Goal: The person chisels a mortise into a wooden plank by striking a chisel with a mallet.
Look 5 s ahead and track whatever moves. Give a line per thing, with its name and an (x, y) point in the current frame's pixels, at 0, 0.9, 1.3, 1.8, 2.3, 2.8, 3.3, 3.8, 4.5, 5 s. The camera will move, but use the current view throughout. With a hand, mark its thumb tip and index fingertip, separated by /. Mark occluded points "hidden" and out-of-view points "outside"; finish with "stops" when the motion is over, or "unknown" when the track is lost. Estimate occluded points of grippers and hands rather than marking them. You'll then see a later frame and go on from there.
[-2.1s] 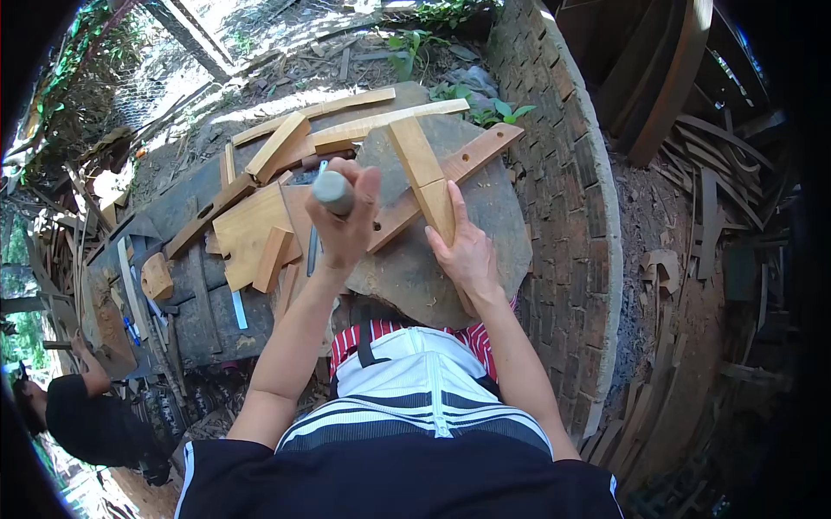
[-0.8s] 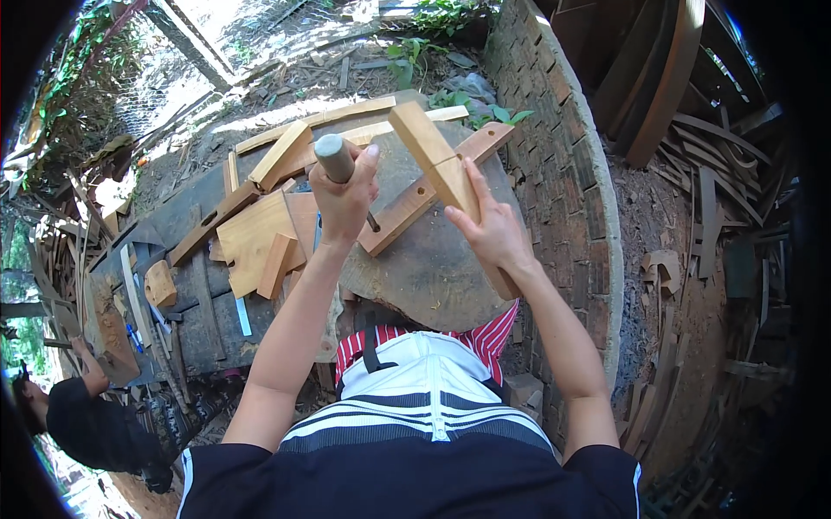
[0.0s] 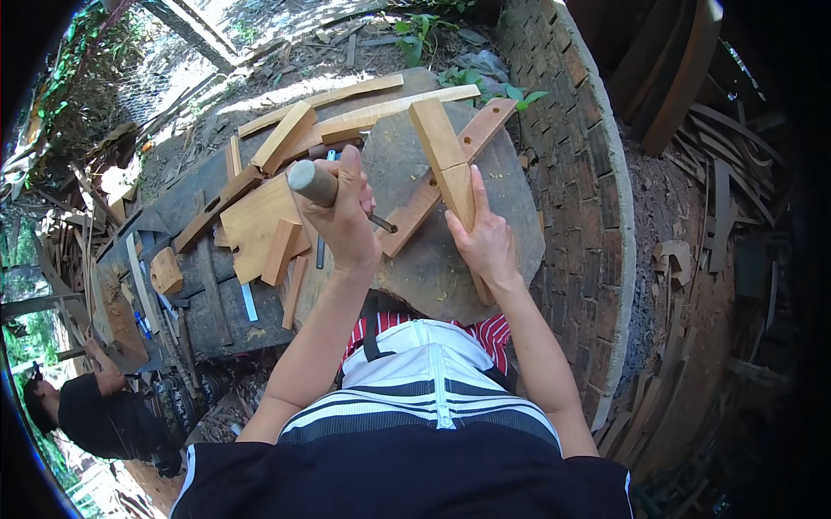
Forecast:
chisel with round wooden handle: (335, 197) (327, 224) (415, 248) (327, 239) (396, 249) (407, 126) (444, 142) (448, 171) (474, 145) (461, 138)
curved light wooden block (mallet): (454, 184) (453, 186) (442, 183) (451, 181) (419, 150) (486, 195) (488, 196) (489, 197) (626, 111) (495, 207)
reddish wooden plank with holes: (438, 176) (443, 177) (447, 171) (431, 172) (416, 173) (409, 158) stops
left hand: (355, 152)/(350, 181) (300, 193)/(316, 226) (472, 284)/(457, 272) (372, 227)/(365, 216) (440, 236)/(424, 232) (412, 79)/(421, 94) (479, 121)/(466, 132) (479, 151)/(465, 164) (498, 138)/(491, 126) (491, 116)/(478, 121)
right hand: (451, 218)/(480, 166) (448, 215)/(478, 168) (440, 219)/(467, 167) (445, 204)/(476, 162) (425, 169)/(427, 124) (486, 217)/(497, 186) (487, 213)/(492, 187) (487, 212)/(493, 186) (636, 183)/(660, 47) (485, 230)/(522, 189)

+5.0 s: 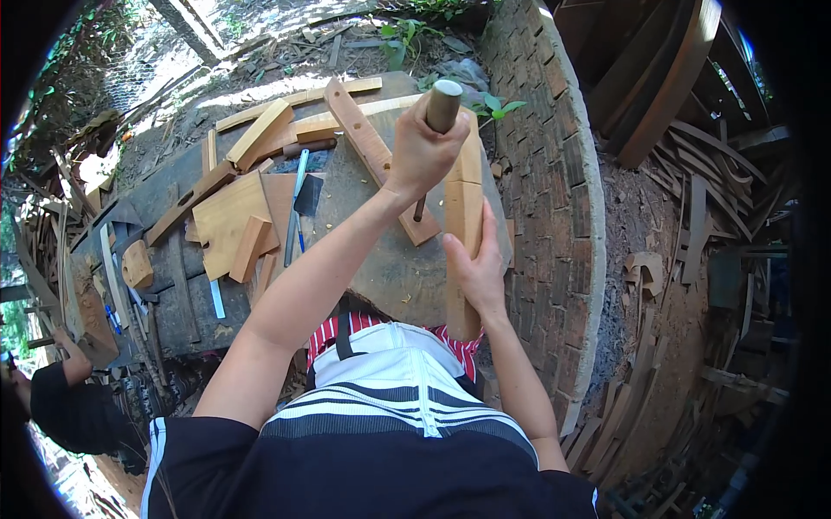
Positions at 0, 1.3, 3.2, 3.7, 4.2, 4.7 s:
chisel with round wooden handle: (432, 140) (390, 137) (427, 167) (448, 186) (454, 272) (376, 302)
curved light wooden block (mallet): (464, 210) (448, 207) (461, 216) (562, 118) (472, 179) (353, 156)
reddish wooden plank with holes: (379, 160) (380, 177) (365, 167) (365, 167) (365, 167) (362, 196)
left hand: (464, 120)/(450, 124) (415, 91)/(406, 116) (465, 145)/(433, 142) (478, 170)/(459, 158) (484, 279)/(464, 272) (400, 331)/(403, 323)
right hand: (453, 233)/(492, 193) (432, 238)/(468, 208) (444, 232)/(472, 201) (542, 285)/(582, 183) (471, 216)/(493, 168) (356, 188)/(367, 127)

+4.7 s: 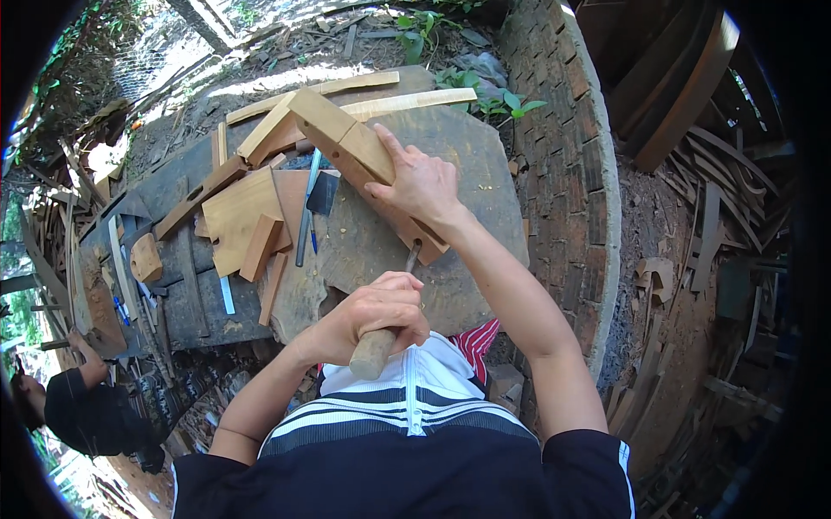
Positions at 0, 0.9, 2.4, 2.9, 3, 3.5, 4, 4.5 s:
chisel with round wooden handle: (390, 318) (355, 200) (271, 139) (318, 148) (350, 137) (386, 151) (369, 164) (302, 218)
curved light wooden block (mallet): (367, 158) (433, 185) (470, 175) (467, 173) (471, 172) (573, 105) (417, 167) (465, 176)
reddish wooden plank with holes: (377, 201) (390, 179) (438, 178) stops
left hand: (412, 346)/(416, 340) (413, 171)/(376, 157) (228, 86)/(265, 115) (324, 101)/(335, 139) (379, 97)/(368, 133) (421, 136)/(402, 153) (417, 141)/(407, 139) (308, 209)/(303, 212)
right hand: (370, 192)/(382, 128) (426, 199)/(435, 176) (462, 203)/(491, 166) (463, 203)/(492, 167) (465, 203)/(493, 167) (510, 157)/(587, 53) (437, 241)/(468, 123) (458, 206)/(489, 161)

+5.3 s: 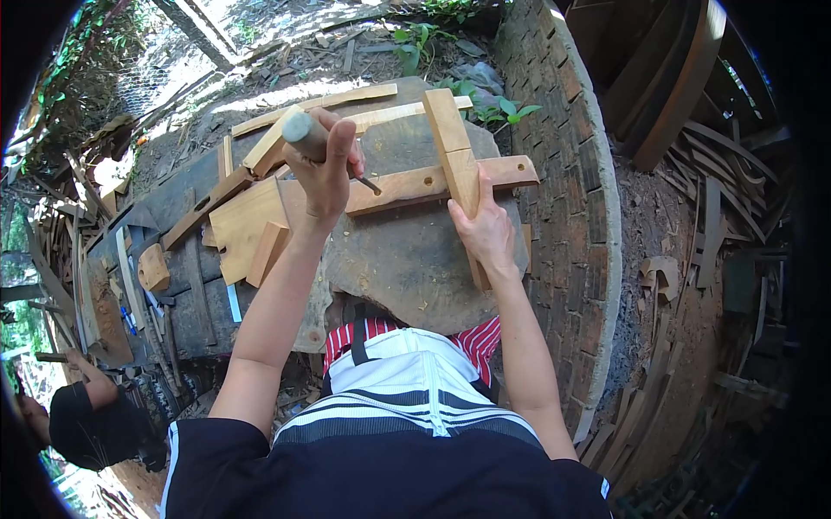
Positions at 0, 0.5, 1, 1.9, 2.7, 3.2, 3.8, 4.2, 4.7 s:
chisel with round wooden handle: (327, 151) (337, 148) (366, 132) (370, 110) (355, 146) (344, 153) (298, 181) (296, 178) (335, 153)
curved light wooden block (mallet): (461, 175) (460, 173) (577, 50) (471, 170) stops
left hand: (335, 118)/(341, 140) (355, 118)/(355, 136) (389, 116)/(383, 121) (388, 88)/(381, 105) (392, 124)/(374, 146) (386, 125)/(369, 152) (247, 143)/(259, 165) (264, 148)/(281, 149) (350, 130)/(332, 136)
right hand: (454, 206)/(484, 165) (452, 203)/(483, 164) (523, 88)/outside (460, 206)/(491, 161) (456, 204)/(490, 161) stops

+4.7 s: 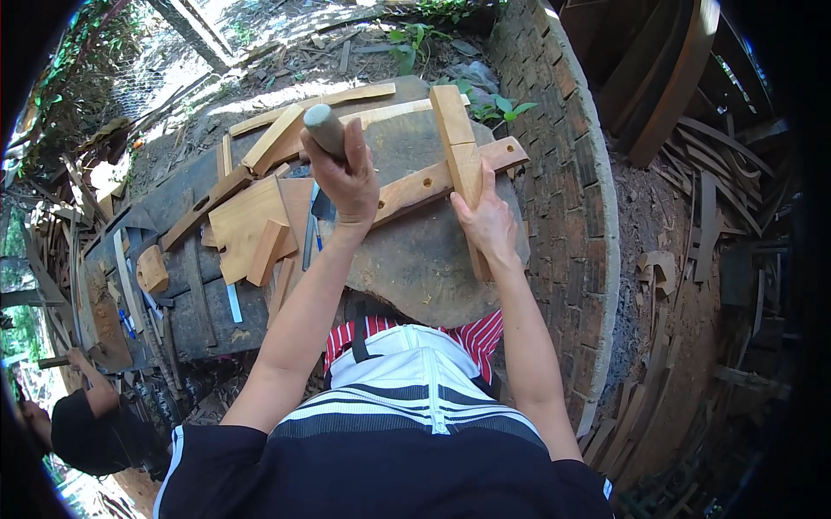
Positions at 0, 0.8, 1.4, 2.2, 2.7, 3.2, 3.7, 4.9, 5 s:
chisel with round wooden handle: (338, 148) (331, 167) (312, 207) (293, 161) (346, 149) (358, 153) (406, 137) (440, 146) (449, 150)
curved light wooden block (mallet): (465, 169) (343, 110) (460, 156) (458, 155) (461, 156) (461, 156) (500, 108) (461, 174) (463, 179)
left hand: (353, 125)/(334, 132) (373, 156)/(326, 135) (314, 195)/(302, 191) (231, 140)/(291, 155) (361, 127)/(359, 129) (380, 136)/(375, 141) (443, 126)/(416, 129) (488, 141)/(467, 141) (507, 161)/(484, 153)
right hand: (454, 198)/(486, 160) (397, 204)/(390, 68) (458, 186)/(480, 143) (448, 185)/(476, 149) (452, 183)/(480, 148) (452, 183)/(481, 148) (488, 133)/(521, 89) (451, 191)/(480, 151) (452, 192)/(480, 154)

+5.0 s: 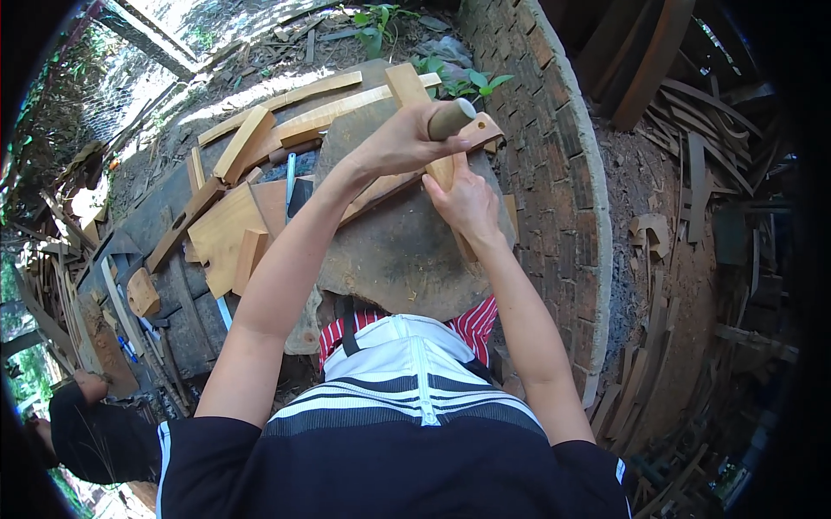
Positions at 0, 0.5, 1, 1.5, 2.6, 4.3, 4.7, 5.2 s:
chisel with round wooden handle: (418, 140) (288, 182) (282, 138) (292, 145) (323, 126) (419, 221) (291, 157) (272, 162)
curved light wooden block (mallet): (439, 165) (436, 144) (435, 143) (434, 142) (352, 67) (434, 141) stops
reddish wooden plank with holes: (404, 178) (404, 178) (404, 178) (404, 178) (404, 178) (403, 167) (396, 164) (396, 162)
left hand: (482, 147)/(457, 139) (289, 130)/(284, 146) (257, 93)/(287, 78) (274, 116)/(283, 108) (349, 97)/(322, 99) (418, 186)/(405, 209) (297, 104)/(291, 132) (230, 109)/(239, 141)

